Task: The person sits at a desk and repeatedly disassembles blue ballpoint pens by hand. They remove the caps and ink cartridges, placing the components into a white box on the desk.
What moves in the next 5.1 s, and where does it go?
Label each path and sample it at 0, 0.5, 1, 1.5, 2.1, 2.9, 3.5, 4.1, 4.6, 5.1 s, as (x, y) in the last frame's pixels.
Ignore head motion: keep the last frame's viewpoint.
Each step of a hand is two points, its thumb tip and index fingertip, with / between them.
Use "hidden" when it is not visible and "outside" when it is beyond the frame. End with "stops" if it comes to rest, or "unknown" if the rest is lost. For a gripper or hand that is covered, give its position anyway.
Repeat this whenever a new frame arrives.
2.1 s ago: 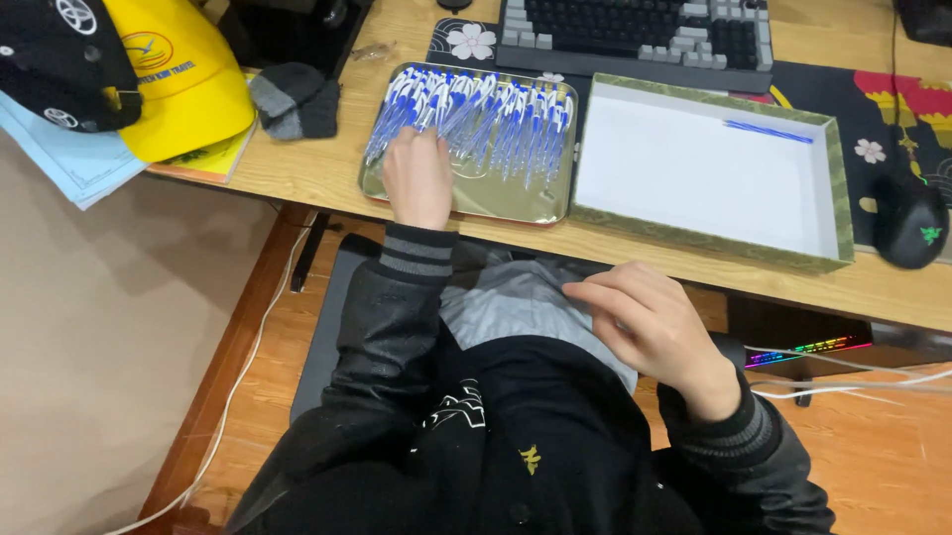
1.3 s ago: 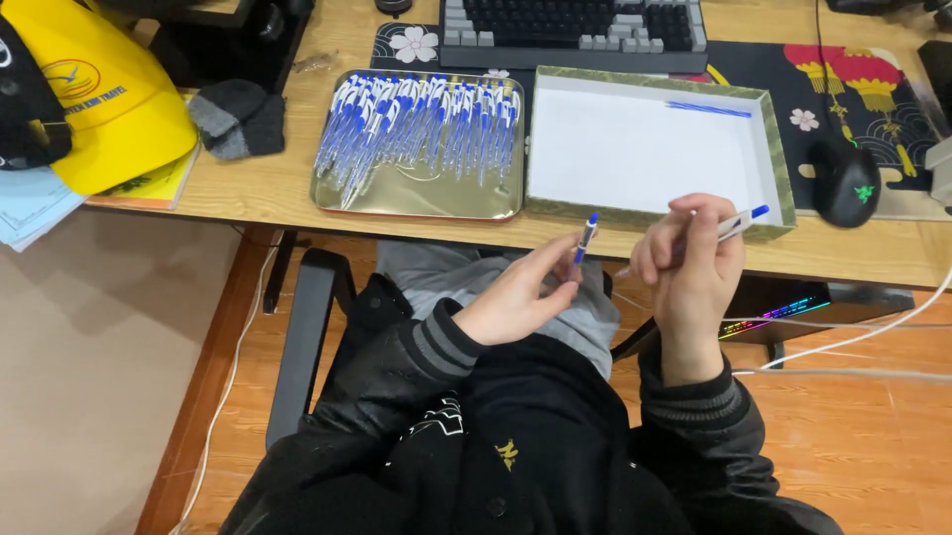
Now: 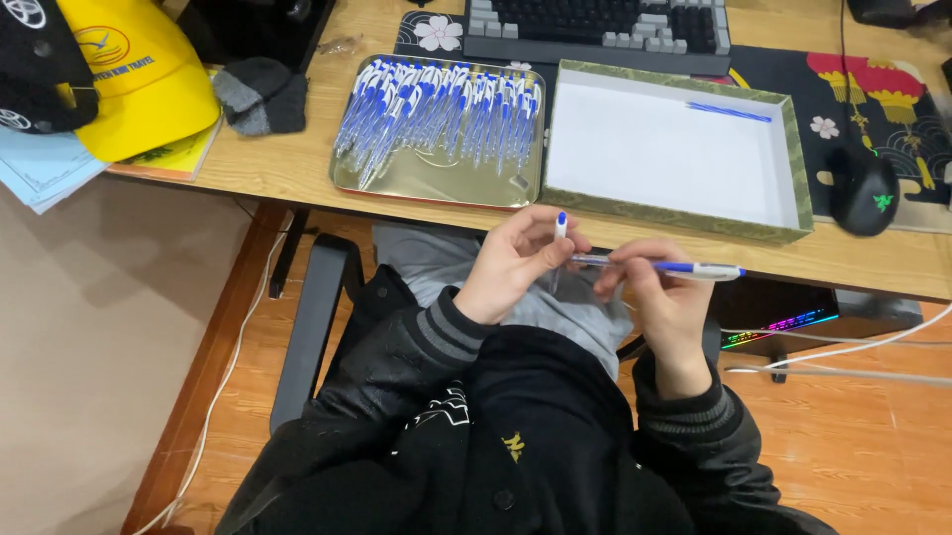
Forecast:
blue and white ballpoint pen: (654, 266) (654, 282) (640, 294) (641, 291) (800, 246) (711, 283) (718, 274) (724, 179) (681, 182) (677, 193)
blue and white pen with clear barrel: (558, 250) (542, 244) (548, 243) (554, 227) (387, 200) (442, 215) (484, 227) (596, 141) (593, 121) (595, 135)
left hand: (576, 244)/(581, 217) (554, 232)/(581, 220) (549, 222)/(562, 200) (552, 213)/(559, 189) (428, 205)/(429, 191) (404, 195)/(405, 217) (502, 231)/(499, 224) (588, 136)/(592, 115) (606, 122)/(606, 105) (603, 137)/(601, 116)
right hand: (626, 254)/(610, 253) (630, 256)/(598, 248) (594, 256)/(592, 240) (592, 239)/(579, 221) (788, 231)/(795, 201) (690, 266)/(737, 272) (697, 263)/(731, 269) (684, 123)/(610, 143) (620, 139)/(614, 123) (619, 146)/(608, 141)

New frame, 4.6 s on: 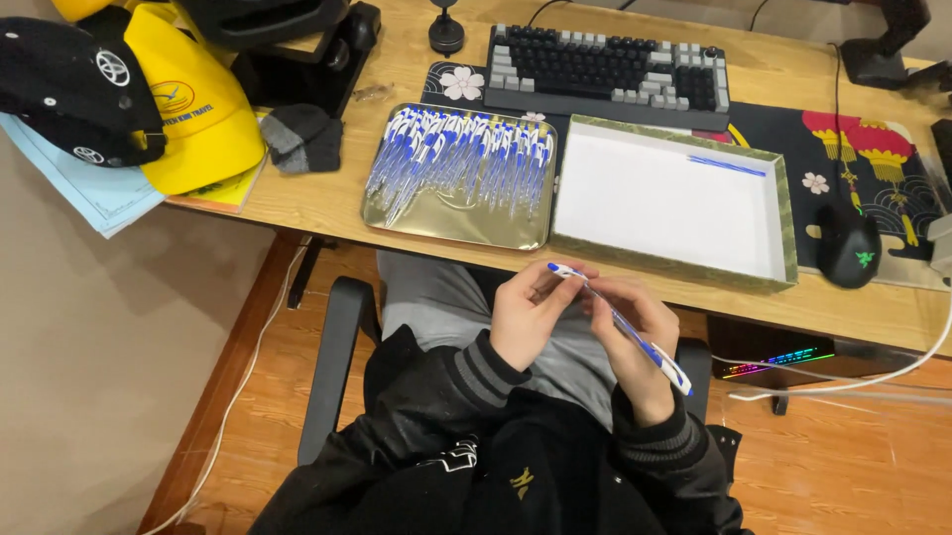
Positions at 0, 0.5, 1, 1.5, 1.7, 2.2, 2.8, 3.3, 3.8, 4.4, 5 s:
blue and white ballpoint pen: (640, 339) (638, 343) (637, 350) (620, 351) (622, 355) (625, 350) (644, 357) (646, 334) (611, 230) (600, 231) (613, 235)
blue and white pen with clear barrel: (574, 276) (575, 288) (572, 288) (564, 273) (564, 276) (567, 278) (566, 283) (585, 295) (579, 284) (583, 287) (567, 321)
blue pen push button: hidden hidden hidden (535, 269) (537, 273) (539, 276) (569, 282) (591, 295) (574, 256) (558, 220) hidden
left hand: (584, 280)/(585, 263) (582, 290)/(580, 274) (580, 291)/(579, 273) (563, 270)/(574, 254) (564, 275)/(574, 257) (564, 276)/(579, 260) (578, 287)/(575, 268) (591, 295)/(592, 292) (582, 291)/(585, 283) (586, 292)/(589, 288) (567, 278)/(571, 262)
right hand: (594, 296)/(590, 284) (594, 299)/(586, 292) (592, 300)/(588, 297) (584, 302)/(588, 291) (586, 303)/(586, 294) (595, 300)/(591, 291) (631, 312)/(611, 289) (597, 286)/(587, 286) (576, 214)/(580, 211) (559, 228)/(552, 214) (577, 213)/(569, 202)

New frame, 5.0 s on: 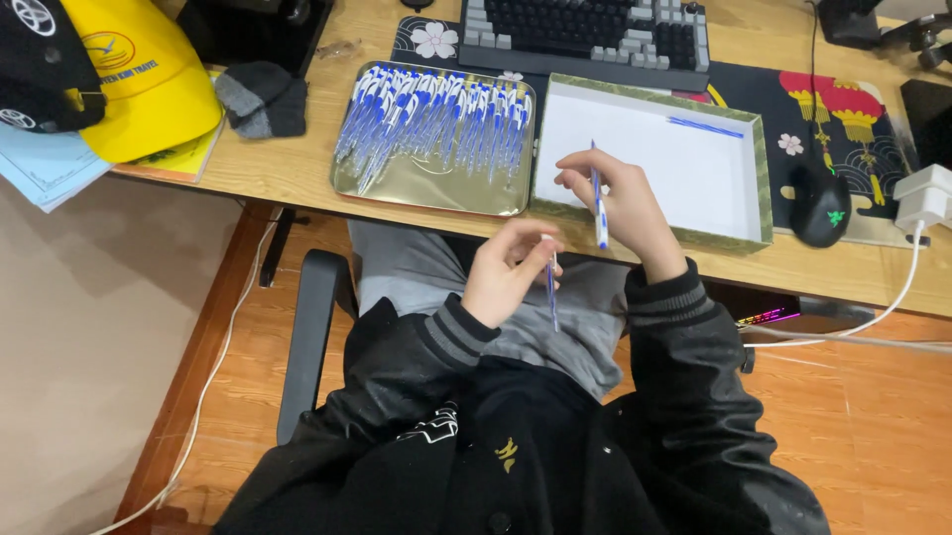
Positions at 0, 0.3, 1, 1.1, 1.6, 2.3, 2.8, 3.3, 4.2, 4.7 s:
blue and white ballpoint pen: (598, 198) (583, 285) (735, 197) (769, 168) (737, 224) (649, 197) (581, 103) (556, 132) (552, 114) (565, 219)
blue and white pen with clear barrel: (552, 287) (560, 251) (733, 103) (763, 84) hidden hidden hidden hidden hidden hidden
thin blue ink refill: hidden hidden (581, 215) (580, 215) (582, 209) (567, 210) (563, 194) (549, 186) (550, 185) (503, 182)
left hand: (552, 243)/(555, 227) (514, 216)/(518, 223) (551, 249)/(563, 248) (550, 247)/(562, 247) (550, 244)/(560, 245) (543, 240)/(553, 239) (533, 232)/(541, 235) (523, 225)/(534, 226) (520, 224)/(531, 226) (508, 213)/(521, 212)
right hand: (561, 175)/(552, 164) (537, 256)/(541, 228) (690, 126)/(691, 92) (737, 103)/(739, 67) (719, 225)/(710, 232) (588, 176)/(578, 178) (561, 94)/(567, 122) (544, 133)/(552, 124) (559, 103)/(549, 103) (512, 198)/(494, 180)

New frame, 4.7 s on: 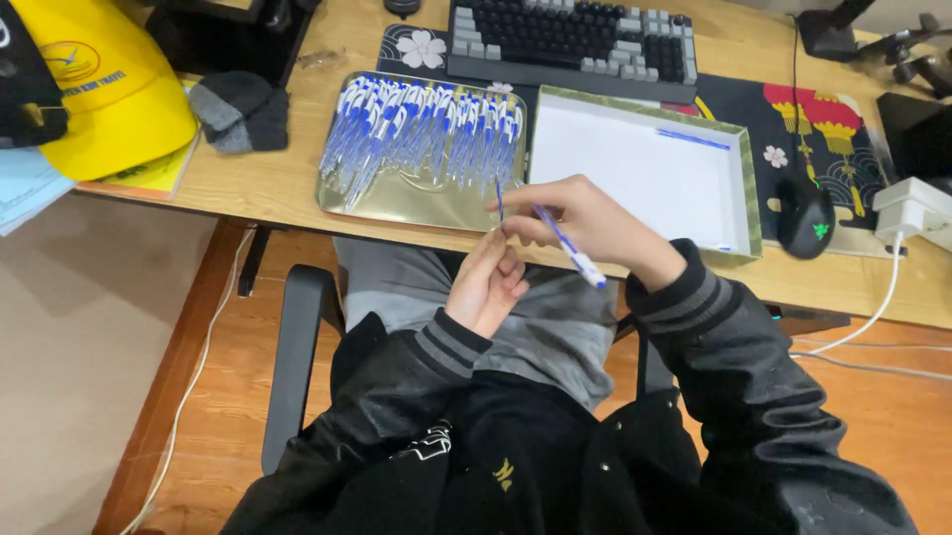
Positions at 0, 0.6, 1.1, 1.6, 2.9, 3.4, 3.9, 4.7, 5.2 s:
blue and white ballpoint pen: (565, 244) (696, 172) (697, 165) (705, 158) (641, 333) (612, 327) (637, 345) (609, 340) (602, 341)
thin blue ink refill: (500, 204) (683, 144) (683, 138) hidden hidden hidden hidden hidden hidden
blue and white pen with clear barrel: hidden hidden hidden hidden (576, 295) (566, 287) (539, 275) stops
left hand: (504, 233)/(516, 231) (518, 250)/(535, 238) (517, 257)/(529, 248) (399, 153)/(392, 149) (568, 305)/(576, 282) (561, 290)/(572, 274) (542, 269)/(530, 249) (545, 271)/(558, 243) (543, 271)/(556, 244)
right hand: (511, 222)/(492, 204) (717, 151)/(711, 153) (703, 147)/(691, 140) (697, 139)/(695, 137) (598, 287)/(597, 274) (567, 289)/(568, 273) (595, 290)/(577, 264) (561, 291)/(567, 283) (554, 289)/(561, 284)

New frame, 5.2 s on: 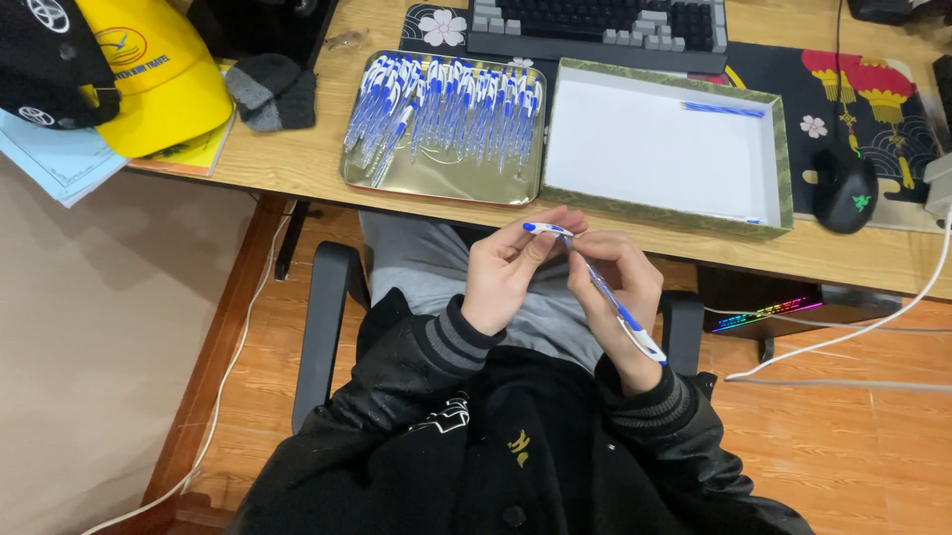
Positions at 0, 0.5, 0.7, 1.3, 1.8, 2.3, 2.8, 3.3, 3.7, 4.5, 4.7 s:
blue and white ballpoint pen: (614, 302) (635, 300) (617, 303) (684, 261) (589, 192) (599, 200) (600, 194) (597, 195) (602, 275) (757, 191) (696, 204)
blue and white pen with clear barrel: (555, 230) (558, 242) (565, 247) (576, 247) (575, 247) (575, 245) (574, 252) (571, 279) (551, 209) (738, 86) (676, 105)
blue pen push button: (530, 227) (558, 241) (571, 247) (637, 199) (568, 189) stops
left hand: (555, 231)/(569, 206) (571, 249)/(575, 226) (569, 249)/(574, 231) (581, 255)/(584, 239) (580, 255)/(583, 238) (576, 255)/(587, 231) (577, 255)/(587, 242) (579, 262)/(585, 252) (497, 194)/(508, 196) (538, 221)/(552, 220) (533, 218)/(545, 217)
right hand: (566, 251)/(573, 245) (617, 246)/(592, 237) (574, 254)/(579, 239) (650, 183)/(643, 185) (558, 172)/(554, 162) (557, 176)/(549, 166) (574, 171)/(573, 165) (574, 162)/(569, 155) (542, 228)/(533, 201) (701, 103)/(698, 99) (645, 151)/(632, 150)

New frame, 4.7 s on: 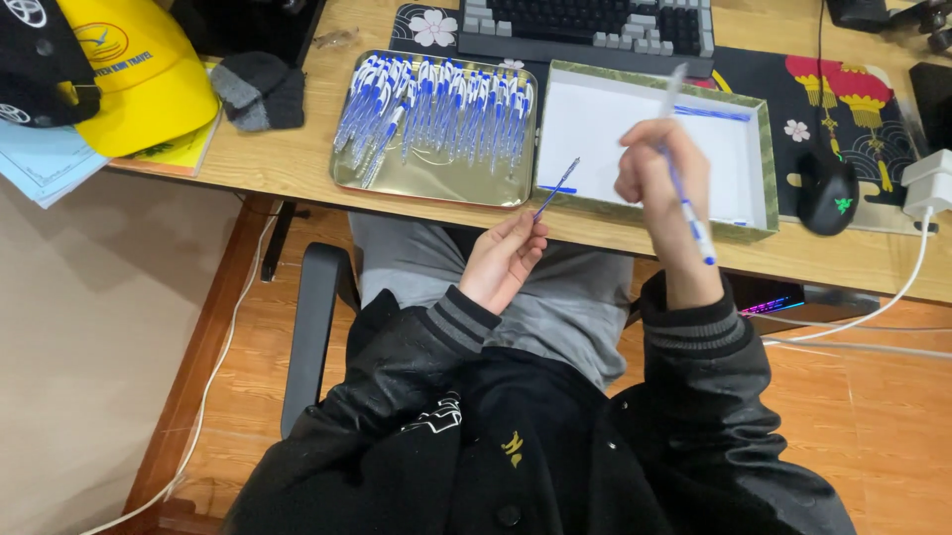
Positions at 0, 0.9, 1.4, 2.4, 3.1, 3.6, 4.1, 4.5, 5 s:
blue and white ballpoint pen: (687, 205) hidden hidden (705, 138) (690, 140) (720, 205) (722, 217) (733, 213) (655, 274)
blue and white pen with clear barrel: (668, 107) (563, 64) (557, 63) (687, 78) (687, 96) (696, 196) (703, 215) stops
thin blue ink refill: (556, 190) (559, 189) (554, 186) (690, 109) (688, 108) (707, 113) stops
blue and white ballpoint pen: hidden hidden hidden hidden hidden hidden hidden (368, 120) (523, 149)
left hand: (526, 218)/(538, 218) (529, 218)/(537, 220) (525, 213)/(534, 219) (525, 251)/(542, 257) (453, 272)/(454, 272) (470, 284)/(471, 279) (428, 163)/(434, 154) (393, 150)/(384, 153) (469, 188)/(470, 182)
right hand: (637, 152)/(625, 151) (554, 82)/(572, 81) (558, 80)/(562, 95) (705, 87)/(707, 89) (700, 117)/(702, 103) (705, 191)/(701, 189) (716, 196)/(715, 194) (725, 165)/(719, 164) (631, 211)/(630, 178)

